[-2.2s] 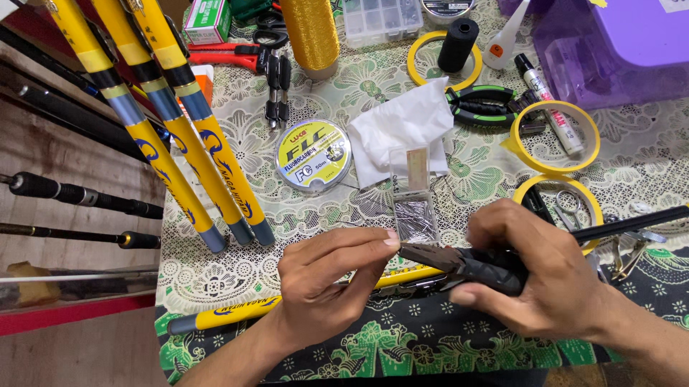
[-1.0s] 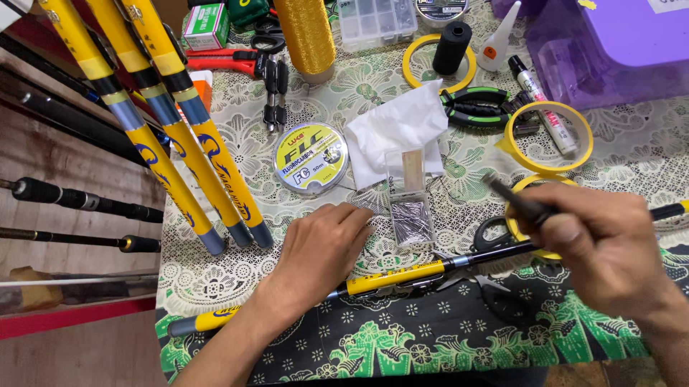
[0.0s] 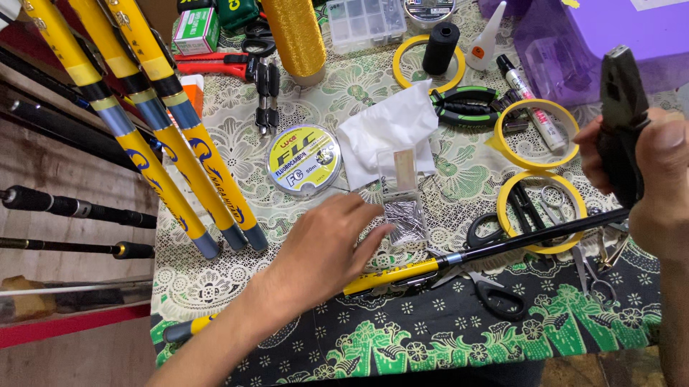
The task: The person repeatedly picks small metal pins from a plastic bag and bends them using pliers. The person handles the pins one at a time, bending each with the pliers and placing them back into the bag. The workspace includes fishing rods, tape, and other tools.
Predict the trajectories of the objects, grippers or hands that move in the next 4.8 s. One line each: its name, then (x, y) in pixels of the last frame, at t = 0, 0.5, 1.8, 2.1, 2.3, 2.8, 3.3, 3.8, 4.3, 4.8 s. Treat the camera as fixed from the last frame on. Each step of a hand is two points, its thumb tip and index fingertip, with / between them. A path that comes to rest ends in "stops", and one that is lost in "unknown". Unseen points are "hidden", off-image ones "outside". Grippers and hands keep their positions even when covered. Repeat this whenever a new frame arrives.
black-handled combination pliers: (623, 124) (608, 129) (589, 136) (587, 134) (587, 133) (550, 142) (534, 150) (514, 173) (463, 214) (424, 259)
small translucent plastic case: hidden hidden hidden hidden hidden hidden hidden (51, 245) (299, 276) (337, 246)
left hand: (393, 231)/(383, 217) (356, 152)/(360, 142) (318, 196)/(319, 161) (40, 146)/(45, 145) (146, 191)/(144, 178) (205, 205)/(181, 171) (191, 196)/(171, 167) (55, 252)/(53, 204) (318, 247)/(333, 242) (344, 224)/(362, 213)
right hand: (664, 130)/(580, 143) (650, 134)/(576, 146) (621, 138)/(560, 156) (623, 142)/(560, 153) (619, 138)/(560, 154) (575, 154)/(537, 168) (552, 160)/(522, 173) (527, 181)/(502, 181) (468, 227)/(454, 214) (430, 273)/(422, 255)

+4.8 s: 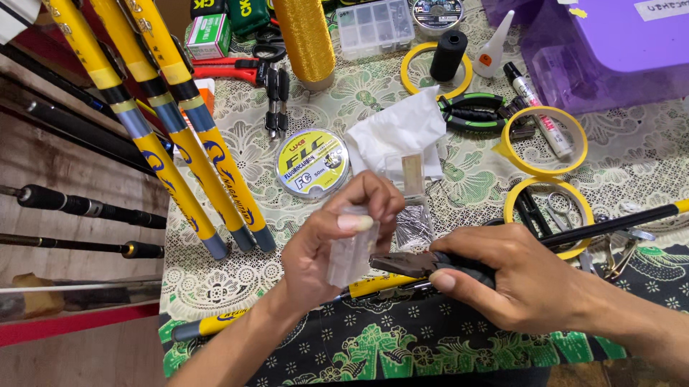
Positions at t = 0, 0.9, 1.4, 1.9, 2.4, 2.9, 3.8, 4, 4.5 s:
black-handled combination pliers: (433, 263) (437, 265) (444, 253) (446, 225) (450, 225) (459, 228) (443, 248) (442, 244) (448, 231)
small translucent plastic case: (350, 249) (376, 260) (382, 219) hidden hidden hidden hidden hidden hidden
left hand: (357, 228)/(373, 217) (393, 226)/(386, 234) (397, 210)/(387, 211) (355, 217)/(333, 203) (354, 206)/(337, 200) (409, 228)/(395, 191) (389, 215)/(390, 206) (383, 210)/(385, 207) (384, 211)/(389, 209)
right hand: (439, 277)/(431, 259) (435, 282)/(439, 266) (433, 270)/(438, 248) (446, 239)/(455, 214) (446, 250)/(492, 241) (449, 252)/(494, 259) (443, 276)/(496, 294) (439, 273)/(491, 287) (437, 253)/(491, 261)

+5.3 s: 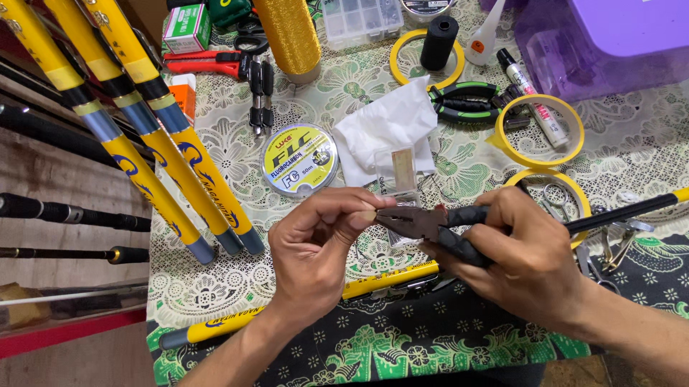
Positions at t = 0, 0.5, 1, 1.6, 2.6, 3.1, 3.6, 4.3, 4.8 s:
black-handled combination pliers: (439, 227) (444, 238) (444, 239) (471, 202) (476, 186) (535, 114) (539, 109) (533, 108) (550, 118)
left hand: (368, 215)/(372, 212) (378, 240)/(373, 231) (377, 230)/(378, 226) (352, 194)/(349, 191) (328, 213)/(348, 202) (345, 206)/(351, 196) (367, 242)/(348, 232) (354, 243)/(361, 229) (379, 224)/(387, 201)
right hand: (432, 248)/(485, 252) (441, 258)/(488, 261) (442, 257)/(483, 259) (462, 225)/(504, 236) (466, 211)/(505, 222) (528, 147)/(554, 141) (535, 138)/(557, 136) (525, 131)/(553, 124) (423, 229)/(418, 203)

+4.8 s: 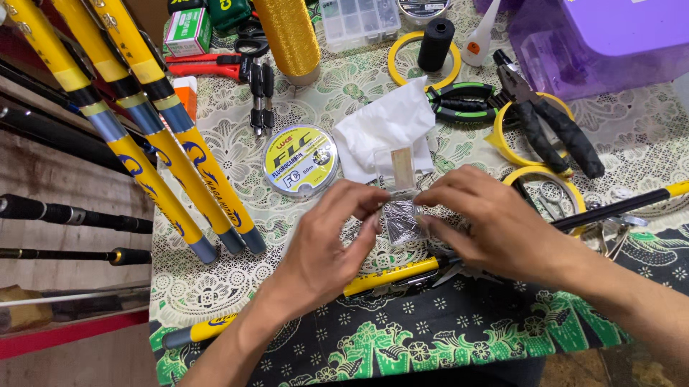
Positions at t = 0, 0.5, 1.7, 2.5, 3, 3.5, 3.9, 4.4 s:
left hand: (377, 221)/(386, 198) (366, 201)/(370, 174) (389, 224)/(390, 207) (394, 224)/(394, 208) (397, 226)/(399, 212) (402, 227)/(402, 203) (402, 229)/(403, 204) (398, 228)/(411, 208)
right hand: (421, 226)/(416, 200) (396, 224)/(393, 205) (420, 220)/(412, 199) (422, 214)/(416, 204) (419, 220)/(419, 202) (421, 218)/(427, 205) stops

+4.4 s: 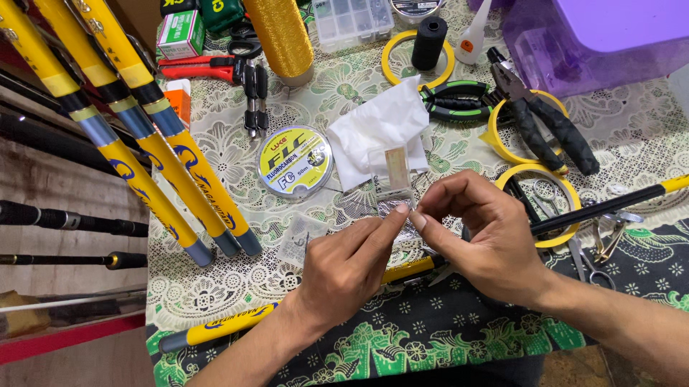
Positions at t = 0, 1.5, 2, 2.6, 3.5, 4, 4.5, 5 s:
black-handled combination pliers: (536, 113) (536, 113) (536, 113) (536, 113) (536, 113) (536, 113) (530, 107) (516, 111)
small metal pin: (409, 212) (400, 217) (409, 225) (407, 221) (411, 224) (394, 207) (400, 214) (392, 212)
left hand: (393, 229)/(405, 208) (386, 232)/(403, 215) (396, 244)/(405, 221) (389, 241)/(405, 219) (394, 244)/(404, 223) (388, 231)/(391, 208) (391, 237)/(395, 213) (384, 234)/(387, 213)
right hand: (416, 220)/(425, 207) (436, 205)/(421, 203) (414, 236)/(406, 222) (415, 230)/(406, 224) (419, 228)/(414, 238) (492, 131)/(502, 105) (514, 141)/(557, 119) (497, 123)/(526, 112)

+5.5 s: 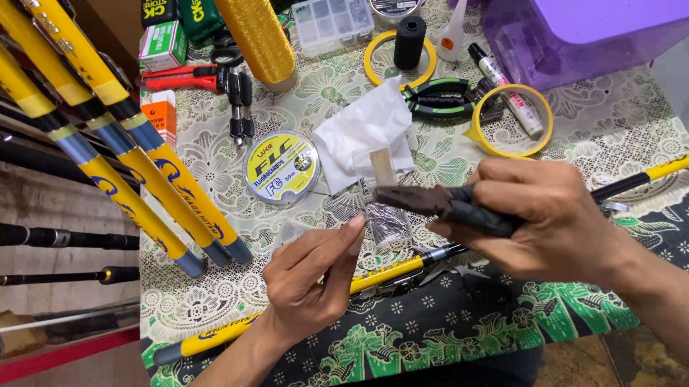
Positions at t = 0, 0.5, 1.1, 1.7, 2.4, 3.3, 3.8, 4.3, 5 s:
black-handled combination pliers: (450, 205) (432, 232) (429, 238) (432, 237) (436, 237) (436, 238) (447, 236) (438, 236) (437, 251)
small metal pin: (365, 216) (362, 224) (362, 228) (366, 231) (368, 230) (368, 231) (375, 232) (365, 239) (369, 244)
left hand: (359, 241)/(357, 224) (353, 240)/(352, 228) (355, 243)/(351, 229) (354, 245)/(356, 232) (356, 245)/(357, 231) (354, 246)/(358, 233) (355, 238)/(367, 227) (355, 239)/(360, 237) (355, 242)/(366, 241)
right hand: (443, 239)/(485, 229) (425, 261)/(470, 248) (417, 268)/(466, 254) (423, 265)/(472, 254) (425, 268)/(473, 253) (424, 270)/(480, 256) (447, 246)/(497, 251) (443, 245)/(477, 240) (424, 280)/(464, 269)

